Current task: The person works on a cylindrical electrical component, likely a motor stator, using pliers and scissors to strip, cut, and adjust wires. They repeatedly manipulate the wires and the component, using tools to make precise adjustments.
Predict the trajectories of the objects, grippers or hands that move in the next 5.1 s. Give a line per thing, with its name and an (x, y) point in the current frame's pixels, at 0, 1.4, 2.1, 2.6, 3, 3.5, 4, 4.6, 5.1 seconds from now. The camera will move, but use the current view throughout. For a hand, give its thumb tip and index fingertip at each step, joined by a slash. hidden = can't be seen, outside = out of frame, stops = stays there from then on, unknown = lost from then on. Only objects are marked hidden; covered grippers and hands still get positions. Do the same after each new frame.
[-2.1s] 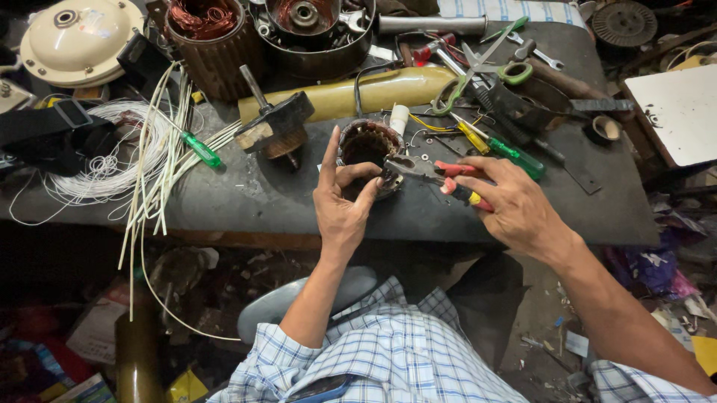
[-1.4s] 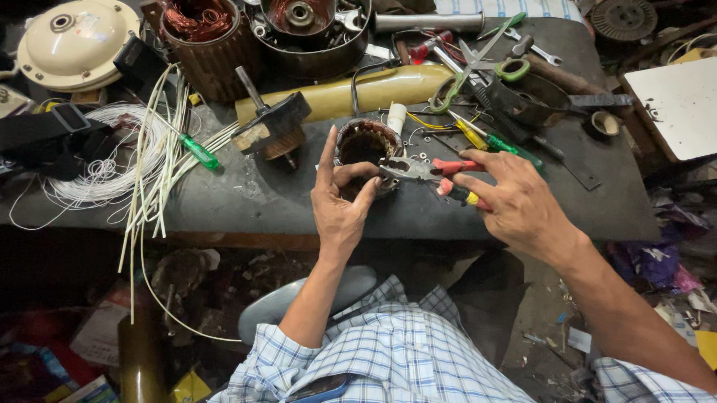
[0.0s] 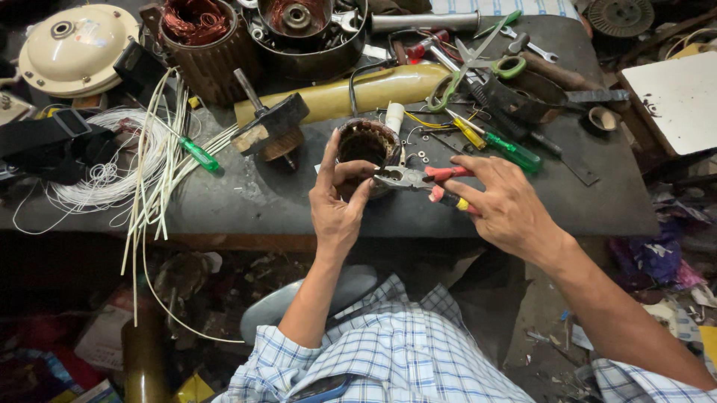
red-handled pliers: (435, 185) (441, 180) (440, 180) (443, 180) (470, 161) (477, 173) stops
right hand: (470, 208)/(446, 184) (474, 210)/(452, 186) (479, 205)/(448, 188) (482, 205)/(450, 185) (491, 190)/(485, 166) (413, 189)/(397, 160) (405, 159)/(416, 142) (431, 158)/(429, 139) (402, 175)/(407, 163)

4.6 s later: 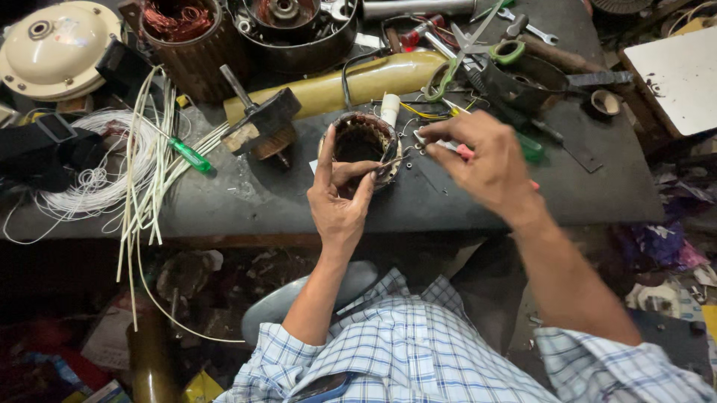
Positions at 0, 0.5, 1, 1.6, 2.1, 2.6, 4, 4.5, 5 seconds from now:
small cylindrical motor stator: (362, 147) (359, 143) (358, 137) (361, 128) (361, 127) (360, 130) (359, 133) stops
left hand: (372, 175)/(327, 126) (378, 174)/(331, 120) (389, 171)/(357, 112) (392, 171)/(360, 114) (385, 169)/(358, 117) (377, 164)/(339, 114) (377, 168)/(345, 113) (380, 171)/(346, 115) (374, 171)/(342, 115)
right hand: (427, 152)/(426, 132) (398, 171)/(403, 158) (403, 165)/(412, 158) (418, 169)/(407, 168) (417, 168)/(408, 168) (414, 147)/(408, 157) (414, 162)/(407, 159) (390, 168)/(391, 158) (387, 165)/(391, 155)

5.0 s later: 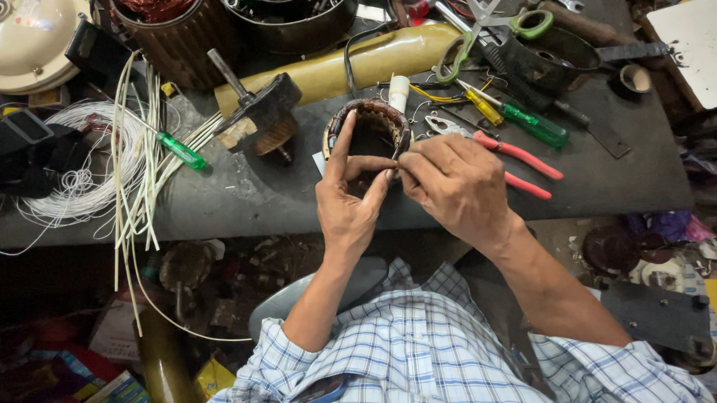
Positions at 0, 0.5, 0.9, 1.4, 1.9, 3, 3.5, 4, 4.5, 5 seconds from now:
green-handled scissors: (482, 22) (482, 22) (482, 22) (482, 22) (482, 22) (489, 24) (510, 1) outside (505, 325) (464, 342)
small cylindrical motor stator: (366, 139) (367, 141) (368, 142) (368, 140) (367, 139) (369, 150) (366, 148) (369, 147) (376, 155) (371, 154)
left hand: (387, 175)/(349, 114) (391, 173)/(325, 119) (387, 173)/(321, 122) (387, 173)/(339, 119) (382, 172)/(347, 123) (370, 179)/(335, 125) (373, 177)/(338, 120) (375, 173)/(347, 119) (379, 179)/(361, 117) (374, 179)/(340, 121)
right hand: (403, 171)/(408, 162) (406, 165)/(417, 156) (413, 160)/(417, 151) (438, 147)/(443, 133) (489, 135)/(488, 127) (493, 51)/(498, 20) (545, 3)/outside (715, 207)/outside (528, 348)/(542, 325) (458, 342)/(469, 323)

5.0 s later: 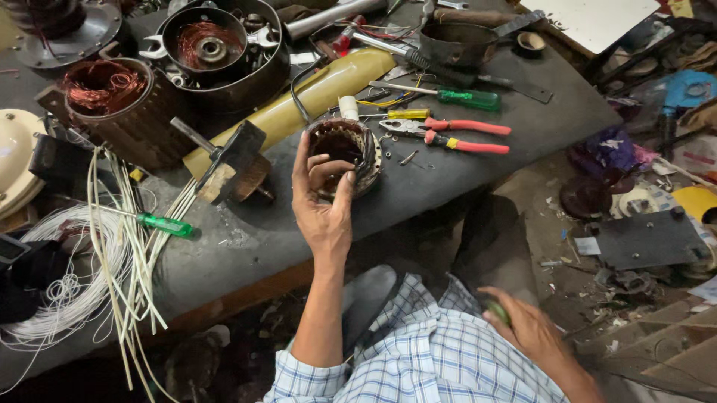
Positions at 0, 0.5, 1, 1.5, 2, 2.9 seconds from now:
green-handled scissors: (491, 308) (481, 317) (507, 308) (443, 233) (382, 191) (374, 175)
left hand: (351, 177)/(305, 136) (351, 174)/(305, 133) (358, 173)/(320, 123) (361, 174)/(320, 121) (357, 169)/(305, 118) (353, 166)/(273, 123)
right hand: (486, 313)/(488, 294) (485, 333)/(485, 299) (527, 343)/(509, 298) (435, 283)/(455, 223) (375, 242)/(397, 185) (369, 227)/(388, 161)

